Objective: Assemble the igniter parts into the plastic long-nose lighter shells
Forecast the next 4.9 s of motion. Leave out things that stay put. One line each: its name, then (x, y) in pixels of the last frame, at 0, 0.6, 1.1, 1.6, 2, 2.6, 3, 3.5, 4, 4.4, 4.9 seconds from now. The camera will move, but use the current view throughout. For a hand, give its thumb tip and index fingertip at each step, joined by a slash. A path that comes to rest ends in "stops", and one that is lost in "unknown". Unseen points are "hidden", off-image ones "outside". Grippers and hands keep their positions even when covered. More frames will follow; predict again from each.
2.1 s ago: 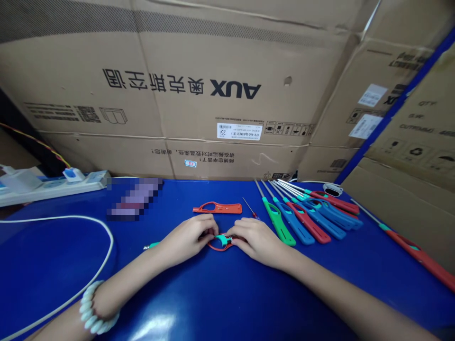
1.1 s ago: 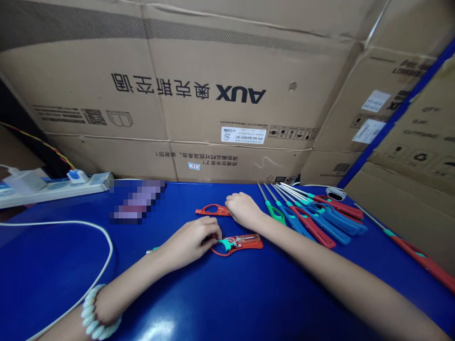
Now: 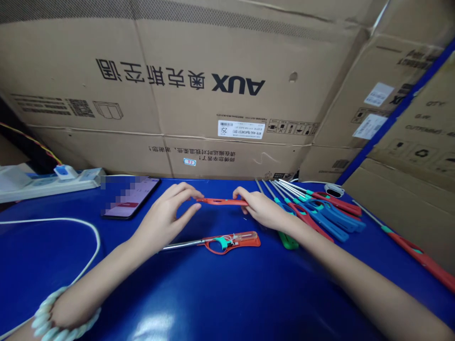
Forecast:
red long-nose lighter body with metal nozzle: (226, 242) (224, 244) (224, 245) (223, 245) (223, 247) (227, 237) (226, 229) (226, 233) (223, 231) (223, 233) (235, 226)
red plastic shell half: (223, 202) (234, 237) (233, 240) (232, 240) (232, 242) (233, 233) (232, 226) (229, 230) (224, 228) (225, 232) (236, 224)
left hand: (201, 204)/(204, 200) (204, 238)/(206, 242) (199, 238)/(202, 245) (199, 238)/(199, 246) (197, 239)/(200, 244) (211, 231)/(208, 238) (208, 222)/(205, 229) (211, 227)/(207, 235) (211, 227)/(210, 237) (214, 230)/(211, 238) (197, 226)/(199, 201)
right hand: (246, 205)/(234, 202) (243, 242)/(240, 233) (242, 244)/(238, 234) (240, 246)/(236, 235) (238, 255)/(240, 241) (244, 241)/(245, 242) (247, 236)/(247, 231) (234, 245)/(237, 234) (227, 240)/(231, 234) (226, 244)/(232, 238) (237, 231)/(241, 228)

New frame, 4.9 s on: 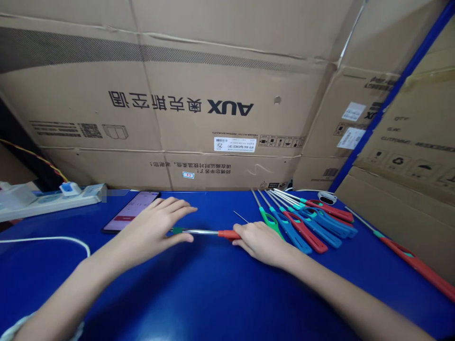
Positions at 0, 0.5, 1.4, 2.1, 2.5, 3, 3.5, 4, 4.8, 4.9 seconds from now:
red long-nose lighter body with metal nozzle: (232, 235) (223, 250) (226, 249) (225, 232) (214, 251) (211, 254) stops
red plastic shell half: (233, 234) (224, 249) (227, 248) (231, 231) (218, 251) stops
tiny metal screw: (233, 229) (233, 229) (233, 229) (233, 229) (233, 229) (233, 229) (233, 232) (232, 235) (228, 243) (228, 243)
left hand: (195, 237)/(197, 212) (222, 255)/(206, 258) (213, 244)/(210, 255) (204, 235)/(199, 241) (220, 251)/(225, 249) (215, 256)/(218, 260) (220, 253)/(218, 258) stops
right hand: (234, 241)/(238, 238) (227, 254)/(230, 250) (233, 253)/(234, 248) (238, 242)/(240, 236) (219, 266)/(223, 253) (235, 226)/(235, 229) (235, 232)/(235, 234) (235, 236)/(233, 237) (229, 242)/(229, 247) (229, 241)/(229, 246)

